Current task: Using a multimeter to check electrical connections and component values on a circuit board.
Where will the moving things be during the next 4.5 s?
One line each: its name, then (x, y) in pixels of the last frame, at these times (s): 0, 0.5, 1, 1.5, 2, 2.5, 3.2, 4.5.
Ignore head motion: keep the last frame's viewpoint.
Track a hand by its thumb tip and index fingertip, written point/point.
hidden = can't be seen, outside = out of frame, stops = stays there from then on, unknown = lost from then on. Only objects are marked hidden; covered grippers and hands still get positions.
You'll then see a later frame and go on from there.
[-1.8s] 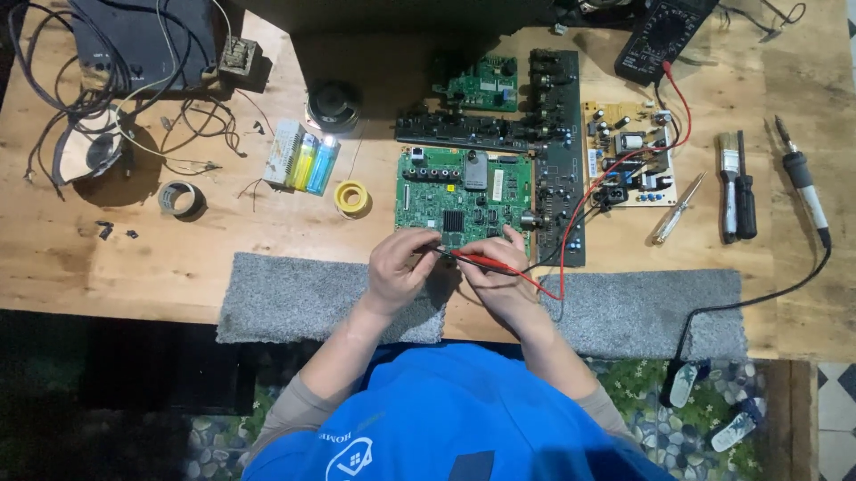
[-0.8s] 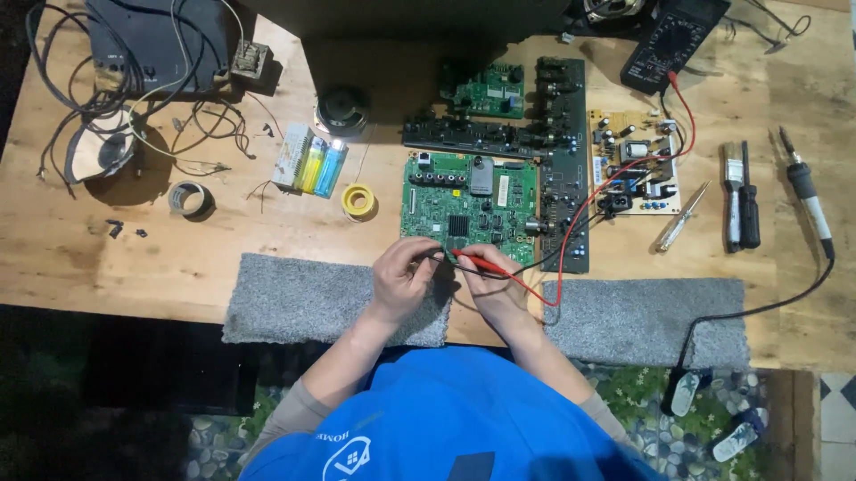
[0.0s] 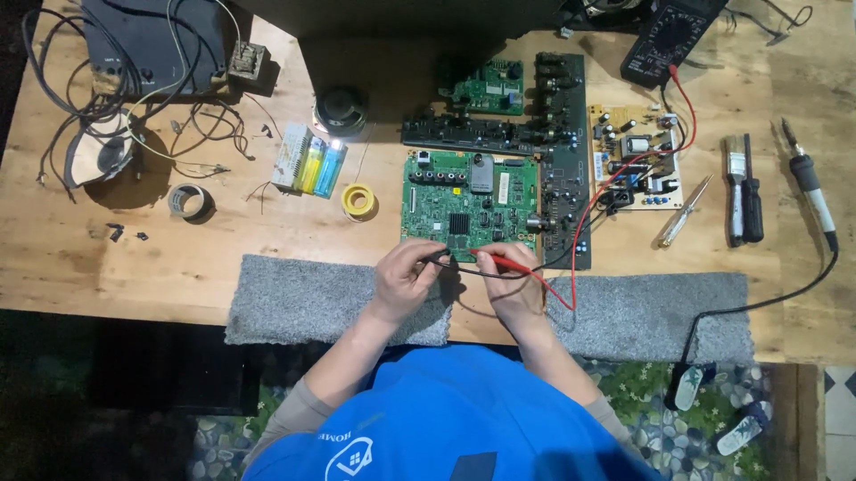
black multimeter probe: (433, 257) (438, 258) (439, 258) (441, 261) (447, 260) (446, 260) (449, 261) (453, 260)
left hand: (444, 256)/(441, 248) (449, 259)/(446, 250) (448, 259)/(446, 251) (454, 262)/(450, 255) (457, 262)/(454, 254) stops

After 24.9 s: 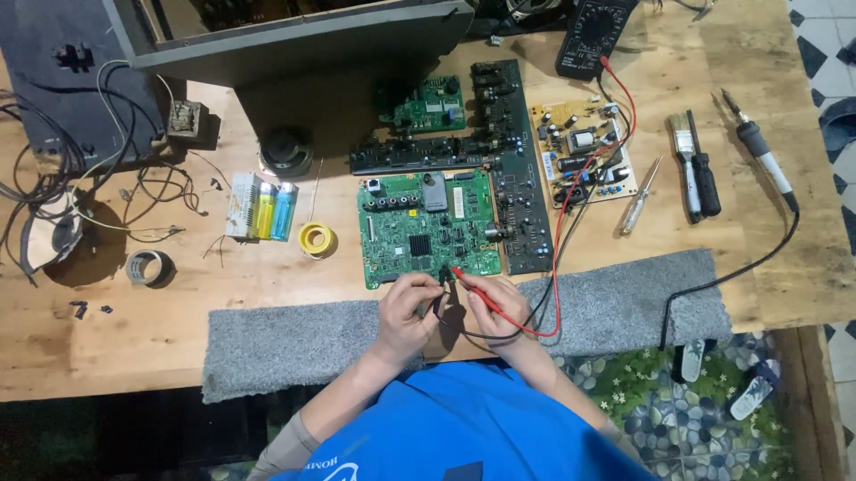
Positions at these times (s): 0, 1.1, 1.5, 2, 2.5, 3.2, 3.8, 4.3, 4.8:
red multimeter probe: (479, 291) (489, 292) (497, 296) (496, 294) (500, 295) (502, 280) (497, 278) (503, 278) (504, 280)
left hand: (446, 293)/(442, 290) (454, 303)/(449, 299) (456, 309)/(451, 301) (458, 309)/(457, 300) (456, 300)/(452, 294) (453, 296)/(449, 288) (456, 291)/(452, 284) (460, 296)/(456, 287) (464, 295)/(460, 288)
right hand: (471, 290)/(463, 276) (478, 286)/(476, 283) (484, 286)/(481, 285) (482, 285)/(480, 283) (486, 287)/(484, 283) (484, 273)/(485, 269) stops

